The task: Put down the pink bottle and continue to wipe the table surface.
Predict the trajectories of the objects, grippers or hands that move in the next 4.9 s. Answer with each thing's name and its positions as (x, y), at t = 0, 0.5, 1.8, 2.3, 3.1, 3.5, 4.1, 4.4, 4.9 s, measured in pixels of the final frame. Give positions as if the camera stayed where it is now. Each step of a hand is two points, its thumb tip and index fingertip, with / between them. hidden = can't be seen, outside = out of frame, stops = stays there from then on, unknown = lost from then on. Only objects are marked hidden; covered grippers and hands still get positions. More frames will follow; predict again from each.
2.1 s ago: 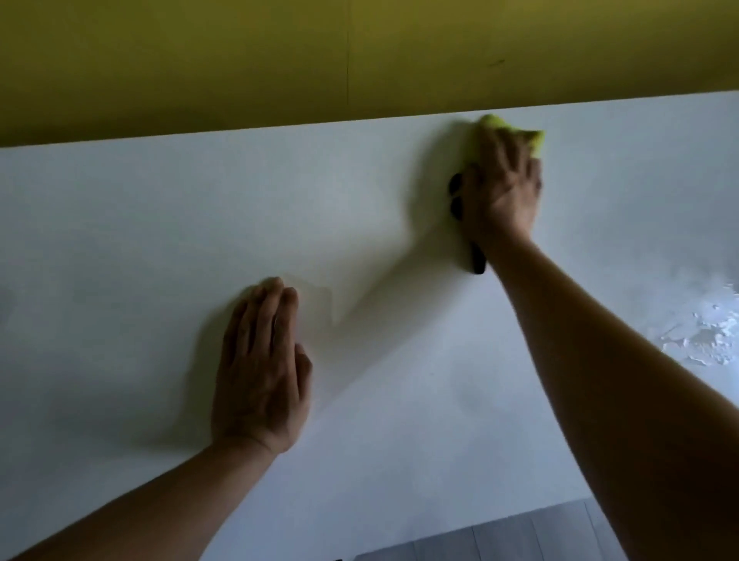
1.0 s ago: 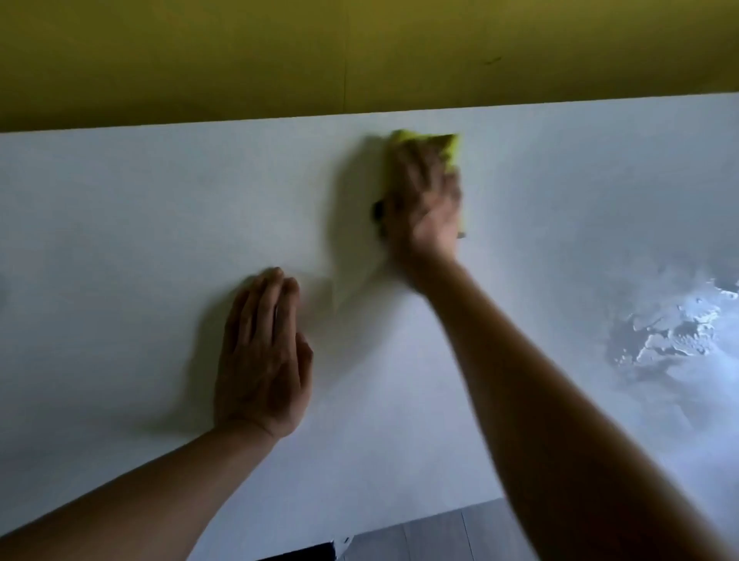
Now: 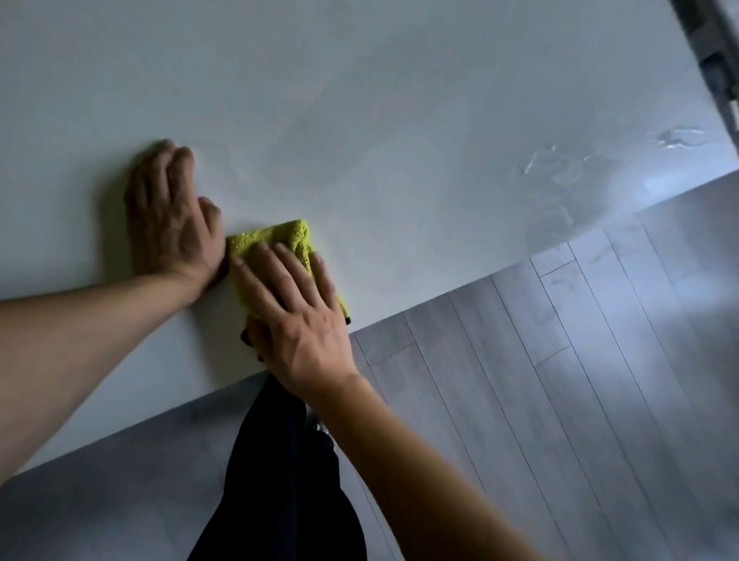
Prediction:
yellow-green cleaning cloth with black trim: (283, 272) (502, 213) (696, 135) (618, 161) (632, 121) (518, 102) (497, 69) (502, 60) (587, 29)
left hand: (197, 197)/(178, 153) (211, 200)/(204, 156) (440, 182)/(444, 141) (444, 179)/(444, 138) (439, 178)/(437, 140) (431, 174)/(416, 130) stops
right hand: (257, 323)/(246, 262) (469, 227)/(490, 181) (672, 145)/(691, 105) (591, 184)/(601, 137) (600, 139)/(618, 95) (499, 133)/(489, 86) (468, 108)/(468, 54) (482, 95)/(474, 43) (564, 39)/outside

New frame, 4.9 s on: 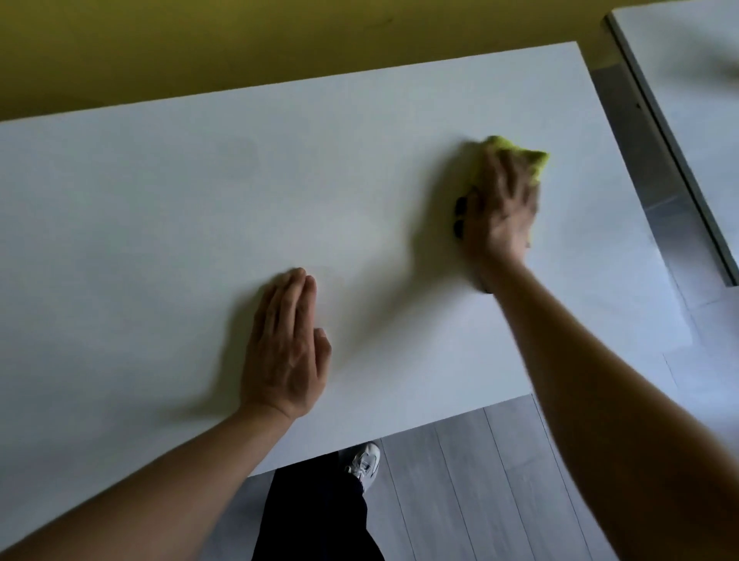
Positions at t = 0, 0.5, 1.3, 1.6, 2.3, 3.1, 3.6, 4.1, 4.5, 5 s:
yellow-green cleaning cloth with black trim: (503, 187) (412, 156) (293, 113) (482, 70) (461, 81) (548, 107) (482, 177) (595, 185) (512, 251) (597, 283)
left hand: (314, 326)/(303, 278) (303, 314)/(302, 277) (292, 217)/(276, 176) (292, 215)/(279, 175) (395, 204)/(388, 167) (427, 194)/(422, 154) stops
right hand: (475, 197)/(492, 154) (390, 179)/(390, 136) (284, 142)/(269, 99) (460, 77)/(466, 43) (438, 104)/(436, 61) (529, 124)/(528, 84) (457, 203)/(458, 159) (564, 199)/(583, 161) (486, 272)/(500, 228) (557, 296)/(591, 258)

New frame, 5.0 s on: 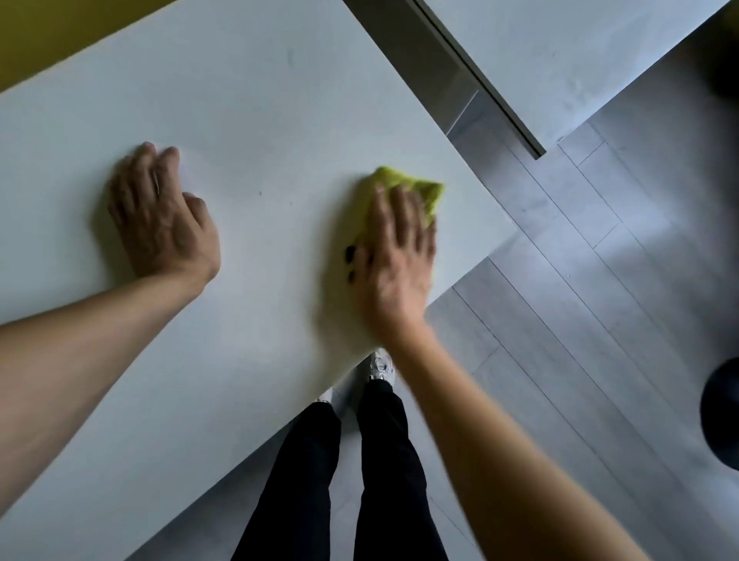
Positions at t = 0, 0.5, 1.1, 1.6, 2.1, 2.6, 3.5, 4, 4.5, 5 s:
yellow-green cleaning cloth with black trim: (398, 217) (470, 237) (395, 89) outside (357, 48) outside (383, 87) (389, 93) (447, 168) (434, 154)
left hand: (179, 195)/(165, 153) (185, 196)/(167, 155) (261, 150)/(240, 102) (275, 115)/(249, 66) (276, 119)/(251, 69) (272, 115)/(248, 63) (268, 111)/(248, 61) (270, 108)/(249, 65) (359, 230)/(355, 178) (361, 227)/(356, 178)
right hand: (366, 247)/(385, 193) (444, 260)/(463, 214) (368, 108)/(378, 61) outside (355, 17)/(375, 13) outside (379, 60)/(396, 60) (386, 69)/(400, 56) (446, 158)/(460, 144) (429, 135)/(446, 123)

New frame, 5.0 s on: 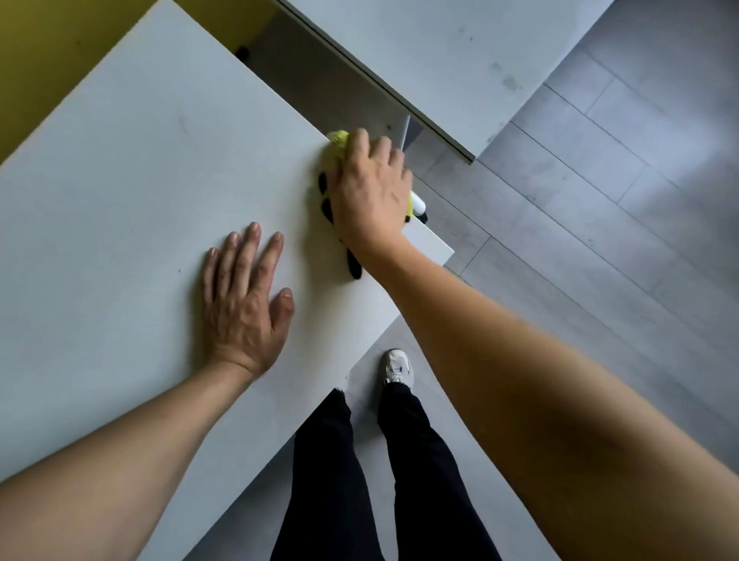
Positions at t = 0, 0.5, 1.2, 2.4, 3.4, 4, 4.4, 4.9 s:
yellow-green cleaning cloth with black trim: (352, 185) (430, 263) (421, 274) (409, 286) (353, 349) (265, 447) (314, 394) outside
left hand: (282, 283)/(269, 233) (284, 288)/(272, 234) (286, 289)/(271, 234) (135, 504)/(150, 449) (134, 507)/(147, 452) (136, 505)/(146, 452) (133, 504)/(145, 455) (129, 498)/(142, 455)
right hand: (339, 169)/(358, 149) (446, 251)/(475, 252) (432, 258)/(470, 259) (424, 275)/(461, 275) (358, 345)/(398, 339) (266, 440)/(318, 434) (313, 392)/(360, 385) outside/(207, 552)

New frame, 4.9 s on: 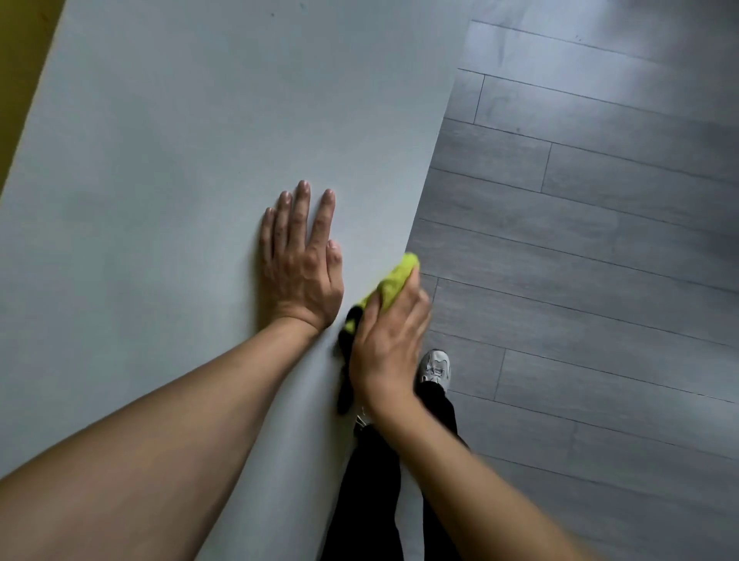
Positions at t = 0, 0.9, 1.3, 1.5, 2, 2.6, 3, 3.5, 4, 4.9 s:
yellow-green cleaning cloth with black trim: (379, 301) (358, 375) (405, 218) (363, 352) (377, 318) (323, 505) (359, 362) (327, 488) (309, 545) outside
left hand: (327, 238)/(321, 191) (326, 240)/(324, 195) (299, 392)/(289, 348) (276, 469)/(262, 424) (265, 540)/(251, 487) (264, 538)/(252, 492) (262, 545)/(250, 495) outside/(246, 510) outside outside
right hand: (377, 288)/(416, 266) (354, 367)/(397, 338) (407, 206)/(438, 188) (360, 345)/(404, 319) (374, 309)/(417, 288) (317, 504)/(361, 463) (362, 358)/(392, 335) (317, 492)/(364, 458) (301, 551)/(349, 517) outside

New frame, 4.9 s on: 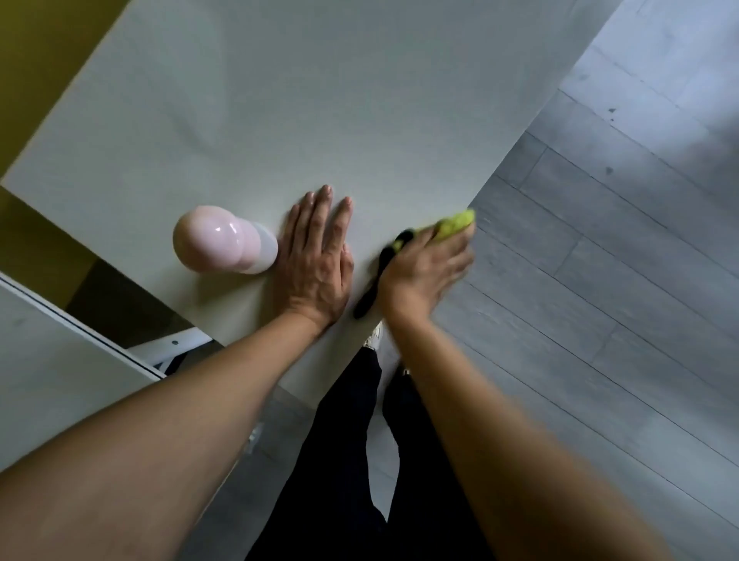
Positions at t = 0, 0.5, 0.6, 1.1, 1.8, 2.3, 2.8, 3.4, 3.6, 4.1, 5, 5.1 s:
yellow-green cleaning cloth with black trim: (423, 243) (491, 150) (455, 197) (341, 358) (331, 401) (363, 245) (363, 203) (290, 218) (279, 221) (226, 270) (198, 309) (210, 317)
pink and white bottle: (226, 243) (226, 243) (226, 243) (226, 243) (226, 243) (238, 211) (256, 106) (256, 97) stops
left hand: (342, 241)/(341, 197) (338, 242)/(341, 197) (339, 243)/(343, 198) (302, 315)/(322, 275) (256, 342)/(243, 306) (266, 243)/(219, 206) (289, 144)/(239, 119) (322, 347)/(288, 321) (327, 344)/(290, 320) (346, 329)/(296, 337) (369, 323)/(323, 353) (369, 323)/(323, 353)
right hand: (434, 226)/(471, 225) (502, 138)/(538, 133) (463, 186)/(507, 180) (341, 353)/(387, 341) (328, 401)/(369, 375) (331, 261)/(351, 210) (343, 238)/(341, 181) (305, 267)/(258, 220) (309, 269)/(248, 233) (262, 292)/(199, 295) (199, 346)/(184, 341) (216, 354)/(201, 352)

